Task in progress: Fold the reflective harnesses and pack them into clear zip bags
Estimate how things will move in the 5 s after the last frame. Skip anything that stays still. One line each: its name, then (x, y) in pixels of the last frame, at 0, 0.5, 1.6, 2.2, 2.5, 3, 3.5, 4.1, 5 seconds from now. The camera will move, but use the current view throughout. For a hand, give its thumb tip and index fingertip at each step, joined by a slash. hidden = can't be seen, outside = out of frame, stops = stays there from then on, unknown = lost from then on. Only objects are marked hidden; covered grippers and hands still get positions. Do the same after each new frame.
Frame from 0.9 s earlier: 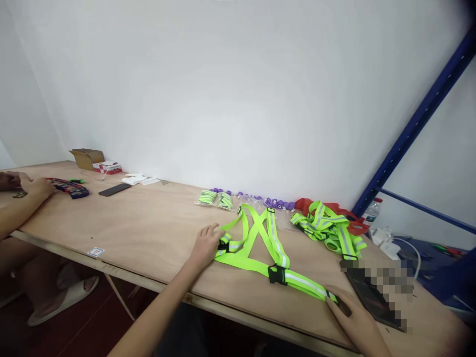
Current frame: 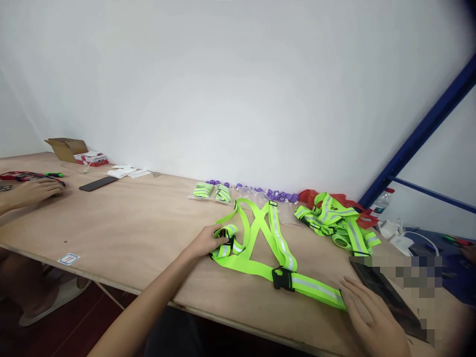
neon green reflective harness: (262, 252) (264, 246) (271, 244) (270, 245) (270, 245) (270, 244) (272, 246) (272, 243) (269, 245)
left hand: (229, 238)/(231, 234) (235, 235)/(236, 237) (242, 259)/(240, 240) (248, 263)/(246, 240) (250, 263)/(249, 244) (248, 259)/(246, 236) (252, 261)/(249, 243) (233, 253)/(235, 237) (219, 257)/(215, 243)
right hand: (343, 295)/(338, 282) (232, 247)/(238, 243) (257, 233)/(256, 229) (258, 237)/(256, 230) (258, 237)/(256, 232) (260, 237)/(257, 233) (260, 244)/(257, 241) (261, 246)/(258, 237) (263, 246)/(261, 240)

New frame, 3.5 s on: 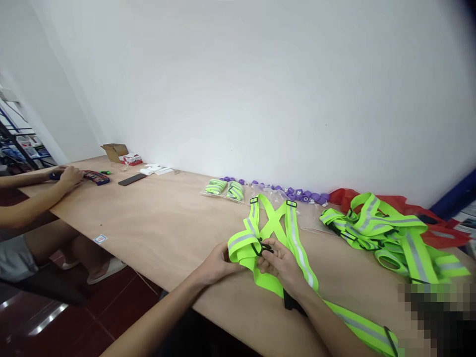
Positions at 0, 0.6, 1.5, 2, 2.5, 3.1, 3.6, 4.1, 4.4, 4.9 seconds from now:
neon green reflective harness: (277, 253) (278, 249) (273, 252) (273, 252) (271, 252) (271, 249) (273, 253) (271, 255) (268, 253) (267, 256)
left hand: (249, 266)/(251, 245) (231, 254)/(236, 237) (213, 256)/(213, 241) (209, 261)/(217, 242) (204, 262)/(214, 246) (203, 260)/(211, 246) (245, 293)/(257, 268) (246, 294)/(256, 275) stops
right hand: (261, 249)/(262, 244) (262, 251)/(263, 240) (265, 252)/(266, 244) (263, 255)/(265, 247) (254, 276)/(254, 266) (259, 278)/(258, 274) (253, 279)/(258, 276) (282, 244)/(282, 234) (277, 247)/(281, 232) (286, 242)/(291, 223)

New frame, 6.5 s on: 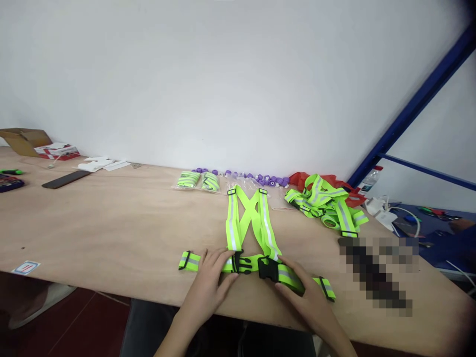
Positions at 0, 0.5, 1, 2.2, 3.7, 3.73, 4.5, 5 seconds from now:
left hand: (233, 271)/(238, 254) (238, 277)/(240, 258) (237, 282)/(243, 263) (244, 277)/(246, 263) (249, 286)/(250, 271) (249, 286)/(250, 271) (246, 282)/(249, 264) (198, 288)/(205, 267)
right hand: (279, 280)/(276, 258) (277, 281)/(276, 258) (276, 283)/(272, 261) (286, 281)/(287, 259) (278, 285)/(272, 270) (278, 285)/(272, 270) (271, 285)/(267, 267) (324, 302)/(318, 278)

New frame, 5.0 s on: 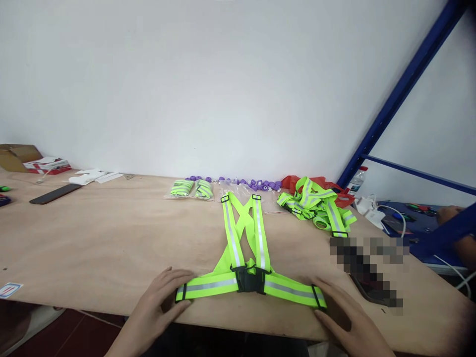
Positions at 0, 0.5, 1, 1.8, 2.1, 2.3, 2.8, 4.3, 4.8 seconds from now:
left hand: (190, 298)/(197, 276) (183, 283)/(189, 263) (182, 273)/(186, 257) (179, 286)/(193, 267) (175, 284)/(191, 267) (172, 283)/(189, 266) (178, 289)/(194, 274) (260, 320)/(265, 285) (258, 319)/(265, 286)
right hand: (317, 304)/(311, 280) (324, 294)/(318, 278) (320, 285)/(312, 268) (322, 304)/(312, 289) (321, 305)/(311, 293) (319, 304)/(309, 294) (320, 308)/(309, 295) (247, 240)/(250, 218) (246, 221)/(251, 211)

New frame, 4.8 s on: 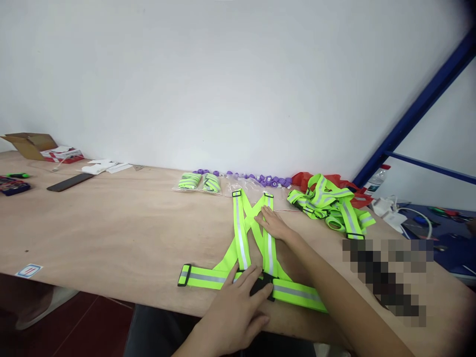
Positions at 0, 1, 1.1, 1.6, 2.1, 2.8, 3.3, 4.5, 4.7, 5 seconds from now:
left hand: (267, 319)/(275, 286) (267, 322)/(275, 288) (268, 323)/(275, 288) (268, 316)/(273, 287) (260, 300)/(273, 291) (269, 322)/(275, 290) stops
right hand: (254, 217)/(259, 208) (256, 206)/(258, 203) (258, 203)/(259, 200) (264, 197)/(264, 194) (271, 198)/(268, 196) (257, 210)/(252, 201) (255, 248)/(250, 232) (251, 235)/(245, 223) (250, 227)/(242, 218) (243, 214)/(241, 214)

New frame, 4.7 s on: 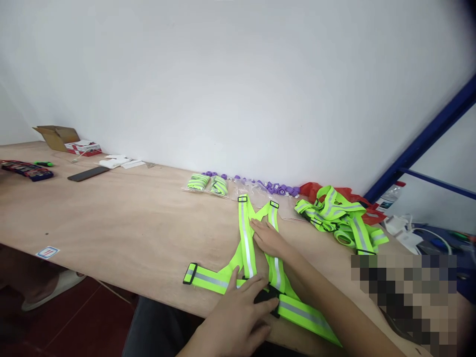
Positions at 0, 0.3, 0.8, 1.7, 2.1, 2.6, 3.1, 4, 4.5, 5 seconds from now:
left hand: (273, 333)/(283, 304) (273, 336)/(281, 305) (269, 311)/(276, 297) (274, 306)/(274, 297) (272, 306)/(273, 304) (277, 305)/(263, 300) (281, 335)/(275, 302) (195, 298)/(206, 275) (181, 328)/(190, 297) unknown
right hand: (256, 233)/(248, 223) (250, 219)/(247, 219) (242, 204)/(242, 199) (250, 198)/(247, 195) (251, 196)/(250, 196) (253, 188)/(252, 186) (243, 205)/(244, 200) (365, 323)/(363, 308) (341, 356)/(346, 323) (336, 343)/(329, 311)

